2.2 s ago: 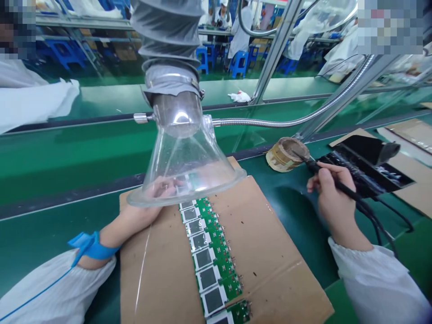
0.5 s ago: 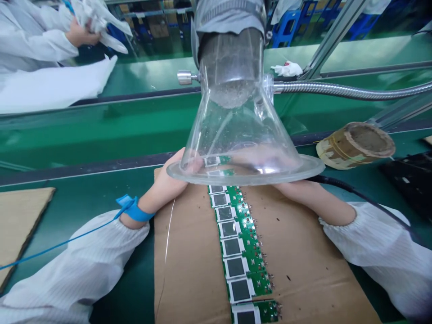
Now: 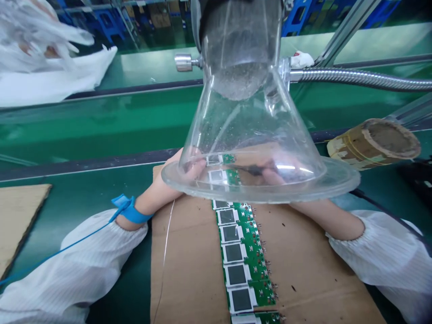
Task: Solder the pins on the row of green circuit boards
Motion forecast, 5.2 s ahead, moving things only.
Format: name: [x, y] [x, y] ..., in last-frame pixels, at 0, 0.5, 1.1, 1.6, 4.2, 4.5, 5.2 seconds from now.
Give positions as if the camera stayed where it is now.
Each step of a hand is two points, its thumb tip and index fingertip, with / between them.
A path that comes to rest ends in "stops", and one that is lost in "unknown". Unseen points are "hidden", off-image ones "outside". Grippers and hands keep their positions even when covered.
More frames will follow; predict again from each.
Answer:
left hand: [206, 160]/[200, 163] [206, 160]/[201, 164] [208, 161]/[203, 165] [209, 162]/[205, 165] [201, 158]/[206, 151] [207, 155]/[213, 152] [213, 163]/[215, 157]

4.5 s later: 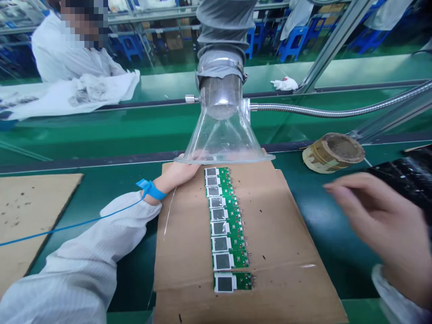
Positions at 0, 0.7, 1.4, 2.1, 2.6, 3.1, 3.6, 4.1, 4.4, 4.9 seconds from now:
green circuit board with display: [220, 191] [220, 191] [220, 191] [220, 191] [220, 191] [220, 191] [220, 191] [219, 186] [218, 170] [216, 166]
green circuit board with display: [219, 181] [219, 181] [219, 181] [219, 181] [219, 175] [218, 178] [218, 168] [216, 166] stops
green circuit board with display: [217, 171] [217, 171] [217, 170] [216, 167] [215, 167] [215, 167] [217, 165] [215, 163] stops
left hand: [205, 156]/[211, 154] [210, 162]/[212, 158] [211, 161]/[213, 158] [212, 163]/[215, 160] [213, 162]/[215, 161] [212, 160]/[215, 161] [214, 171]/[216, 159] [212, 169]/[218, 159] [215, 176]/[218, 159] [215, 173]/[221, 158]
right hand: [329, 188]/[329, 189] [227, 169]/[225, 168] [223, 169]/[228, 169] [226, 179]/[227, 178] [226, 171]/[227, 171] [224, 176]/[219, 167] [229, 170]/[232, 167] [229, 185]/[234, 184] [228, 171]/[231, 162] [230, 195]/[234, 195]

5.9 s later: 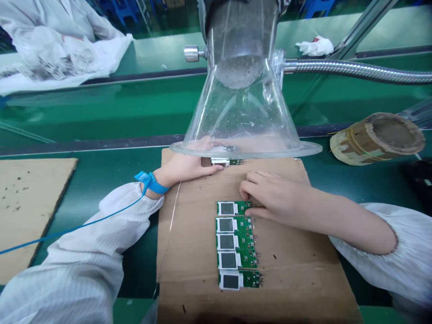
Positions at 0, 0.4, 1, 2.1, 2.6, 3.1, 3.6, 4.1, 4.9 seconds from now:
green circuit board with display: [239, 280] [239, 280] [239, 280] [239, 280] [239, 280] [239, 280] [239, 280] [239, 280] [226, 246]
green circuit board with display: [237, 259] [237, 259] [237, 259] [237, 259] [237, 259] [237, 259] [228, 253] [227, 176] [228, 176]
green circuit board with display: [236, 241] [236, 241] [236, 241] [228, 174] [228, 176] [228, 171] stops
green circuit board with display: [234, 224] [234, 224] [230, 222] [226, 166] stops
green circuit board with display: [234, 208] [229, 168] [226, 166] [225, 161] stops
left hand: [223, 167]/[226, 144] [226, 175]/[227, 142] [223, 173]/[217, 151] [224, 180]/[222, 153] [225, 188]/[230, 145] [226, 178]/[230, 143] [226, 178]/[230, 142] [225, 182]/[231, 143] [225, 184]/[230, 145]
right hand: [247, 211]/[252, 204] [238, 172]/[243, 173] [242, 221]/[248, 219] [239, 177]/[245, 176] [237, 179]/[239, 171] [233, 216]/[243, 202] [232, 247]/[231, 240] [222, 211]/[232, 203] [224, 244]/[218, 242]

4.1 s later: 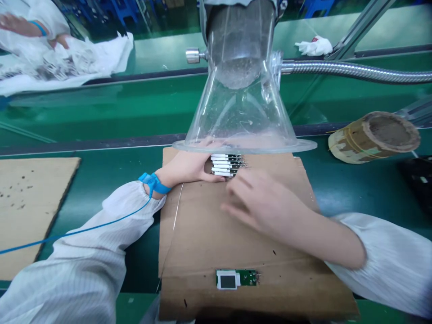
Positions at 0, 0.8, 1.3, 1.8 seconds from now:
green circuit board with display: [236, 279] [226, 242] [230, 178] hidden
left hand: [225, 180]/[231, 141] [225, 182]/[230, 144] [225, 191]/[231, 145] [207, 161]/[208, 125]
right hand: [223, 208]/[232, 200] [225, 239]/[219, 238] [227, 178]/[232, 168] [239, 169]/[242, 165]

